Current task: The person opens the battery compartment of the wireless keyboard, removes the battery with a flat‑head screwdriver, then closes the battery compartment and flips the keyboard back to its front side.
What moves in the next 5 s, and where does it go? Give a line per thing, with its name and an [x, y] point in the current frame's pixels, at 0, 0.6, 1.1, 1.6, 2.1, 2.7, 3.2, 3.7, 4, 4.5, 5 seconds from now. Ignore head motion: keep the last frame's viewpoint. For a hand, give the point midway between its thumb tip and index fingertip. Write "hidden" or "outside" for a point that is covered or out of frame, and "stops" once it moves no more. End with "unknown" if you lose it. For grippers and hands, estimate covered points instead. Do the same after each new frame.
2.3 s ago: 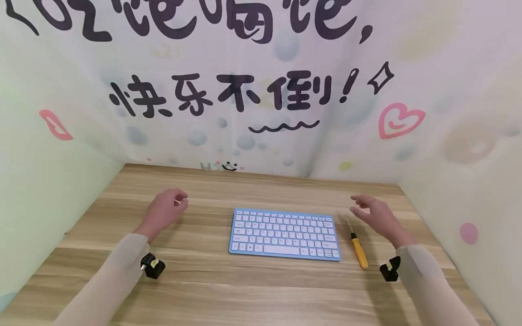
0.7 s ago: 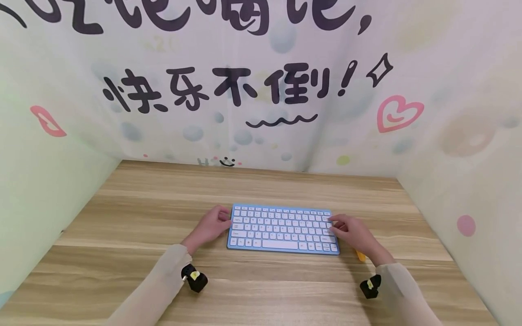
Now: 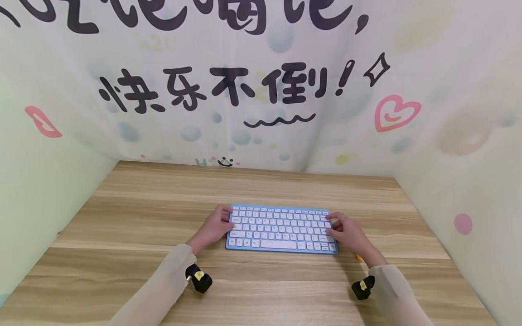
blue wireless keyboard: [281, 228] [281, 228] [281, 227] [281, 223] [281, 219] [280, 217] [278, 215] [276, 212] [276, 211] [275, 208] [275, 204]
left hand: [232, 217] [232, 217] [230, 216] [229, 211] [228, 208] [228, 204] [228, 200] [228, 194] [229, 190] [229, 184] [233, 178]
right hand: [325, 224] [325, 223] [325, 220] [326, 218] [326, 216] [325, 214] [324, 214] [321, 214] stops

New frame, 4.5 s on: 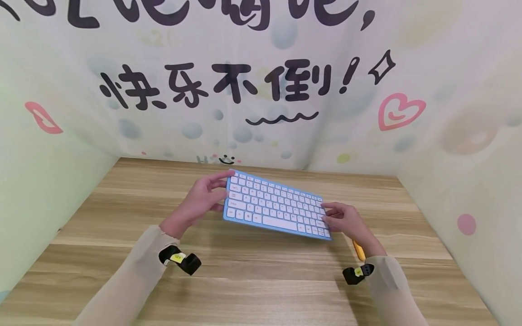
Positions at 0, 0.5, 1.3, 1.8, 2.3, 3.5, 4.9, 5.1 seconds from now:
blue wireless keyboard: [277, 206] [277, 202] [276, 193] [274, 190] [270, 189] [267, 180] [277, 172] [278, 171]
left hand: [231, 182] [235, 176] [237, 162] [238, 158] [238, 155] [238, 151] [261, 135] [264, 132]
right hand: [320, 212] [319, 211] [317, 208] [313, 203] [291, 203] [272, 208] [285, 195] [285, 193]

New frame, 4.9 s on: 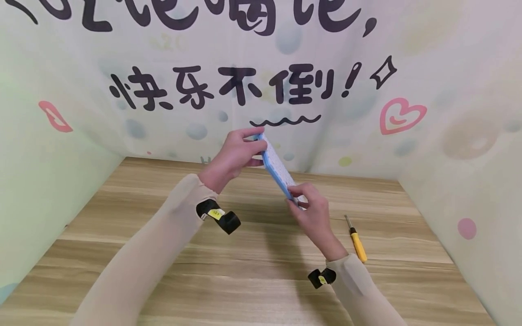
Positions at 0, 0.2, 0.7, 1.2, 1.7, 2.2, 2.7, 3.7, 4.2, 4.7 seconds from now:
blue wireless keyboard: [280, 172] [281, 171] [285, 178] [286, 180] [288, 178] [287, 171] [290, 164] [298, 144] [302, 139] [298, 142]
small blue battery cover: hidden hidden hidden hidden hidden hidden [268, 128] [276, 103] [282, 97] [278, 102]
left hand: [265, 137] [268, 133] [277, 129] [284, 126] [286, 130] [284, 147] [279, 168] [272, 199] stops
right hand: [287, 195] [288, 193] [290, 192] [295, 187] [299, 183] [301, 179] [305, 172] [313, 154] stops

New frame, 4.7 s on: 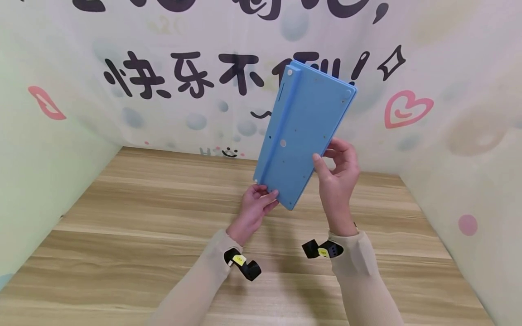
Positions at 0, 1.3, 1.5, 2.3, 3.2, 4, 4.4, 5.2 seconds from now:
blue wireless keyboard: [302, 135] [301, 161] [297, 165] [286, 180] [283, 197] [281, 209] [278, 214] [277, 217]
small blue battery cover: [281, 92] [299, 122] [300, 127] [306, 145] [312, 172] [312, 192] [309, 197] [307, 200]
left hand: [270, 190] [251, 199] [244, 199] [231, 200] [228, 198] [231, 204] [230, 208] [229, 208]
right hand: [321, 147] [337, 144] [339, 145] [335, 153] [331, 184] [327, 208] [325, 213] [322, 217]

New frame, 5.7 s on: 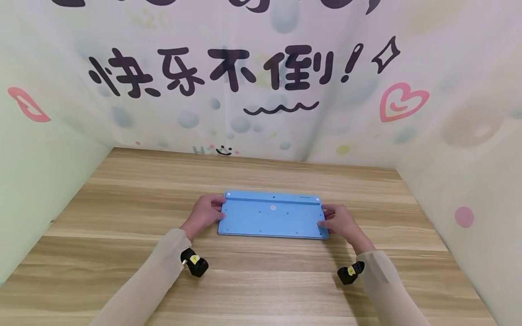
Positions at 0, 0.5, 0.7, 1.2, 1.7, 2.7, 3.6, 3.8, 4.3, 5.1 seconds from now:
left hand: [225, 208] [226, 207] [228, 204] [251, 198] [273, 194] [299, 197] [301, 198] stops

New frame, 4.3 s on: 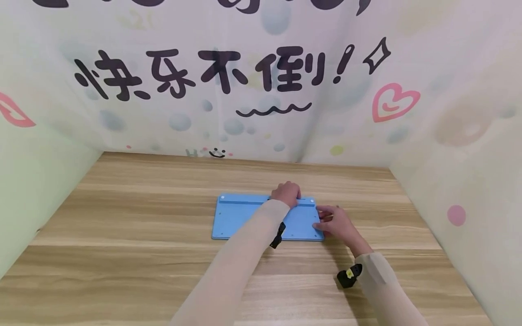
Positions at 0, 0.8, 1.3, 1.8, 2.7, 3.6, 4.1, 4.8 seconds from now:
small blue battery cover: hidden hidden hidden hidden hidden [299, 196] [293, 192] [285, 193]
left hand: [298, 200] [299, 200] [298, 200] [299, 199] [300, 198] [296, 193] [290, 188] [282, 190]

